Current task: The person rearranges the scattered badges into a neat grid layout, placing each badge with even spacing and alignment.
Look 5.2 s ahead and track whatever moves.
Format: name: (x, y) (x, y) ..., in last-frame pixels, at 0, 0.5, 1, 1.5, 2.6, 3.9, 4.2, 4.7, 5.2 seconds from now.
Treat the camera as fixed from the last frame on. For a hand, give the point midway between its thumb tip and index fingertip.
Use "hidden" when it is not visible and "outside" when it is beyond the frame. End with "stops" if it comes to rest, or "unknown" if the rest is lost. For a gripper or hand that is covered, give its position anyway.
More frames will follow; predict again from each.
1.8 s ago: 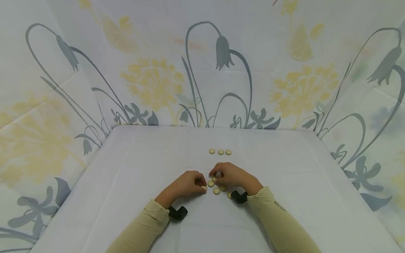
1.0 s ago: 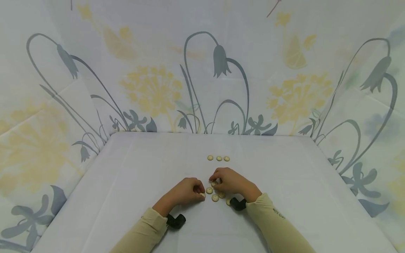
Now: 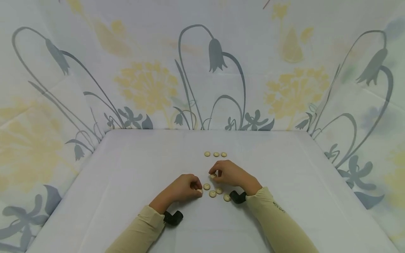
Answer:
round cream badge: (211, 176) (214, 172) (213, 167) (210, 164) (207, 160) stops
right hand: (213, 176) (214, 173) (214, 166) (211, 163) (207, 160) (206, 158) (206, 158) (206, 158) (209, 163)

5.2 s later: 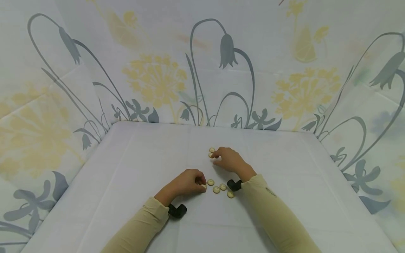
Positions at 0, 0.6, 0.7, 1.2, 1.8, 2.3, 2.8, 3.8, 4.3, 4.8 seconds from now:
right hand: (214, 160) (214, 167) (214, 167) (214, 172) (211, 179) (211, 181) (210, 183) (212, 181) (213, 179) (214, 176)

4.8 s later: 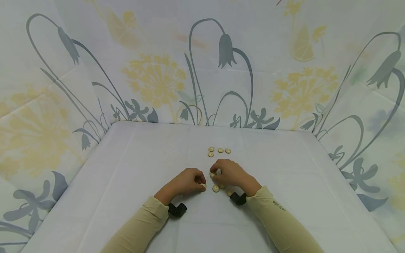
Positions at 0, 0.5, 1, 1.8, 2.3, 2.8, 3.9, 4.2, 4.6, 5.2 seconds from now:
round cream badge: (212, 175) (215, 170) (217, 164) (219, 159) (220, 158) stops
right hand: (214, 175) (215, 169) (218, 163) (220, 158) (221, 156) stops

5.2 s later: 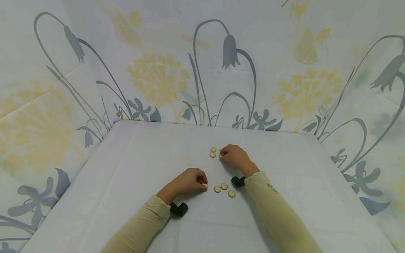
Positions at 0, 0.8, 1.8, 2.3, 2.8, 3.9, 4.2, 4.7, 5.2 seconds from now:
right hand: (222, 155) (225, 161) (225, 169) (224, 175) (225, 181) (225, 187) (224, 187) (225, 186) (226, 184)

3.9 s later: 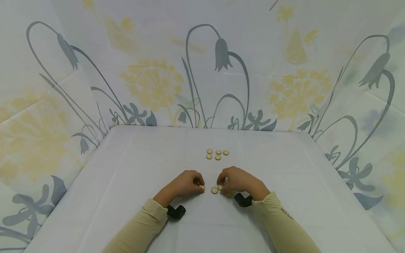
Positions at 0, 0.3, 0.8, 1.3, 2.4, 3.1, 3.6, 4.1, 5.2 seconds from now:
round cream badge: (220, 187) (220, 187) (220, 187) (220, 184) (222, 172) (224, 165) (224, 162) (225, 159) (224, 158)
right hand: (221, 187) (221, 188) (221, 187) (222, 184) (224, 172) (225, 165) (226, 161) stops

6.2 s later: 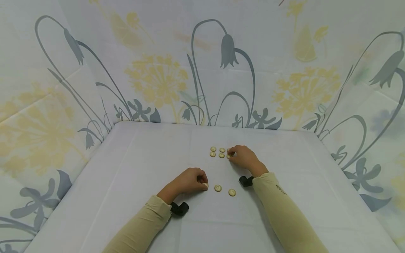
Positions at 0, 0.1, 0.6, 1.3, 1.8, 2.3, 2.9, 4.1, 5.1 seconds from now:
right hand: (230, 156) (230, 156) (231, 157) (227, 163) (225, 168) (222, 172) (220, 177) (218, 185) (219, 189)

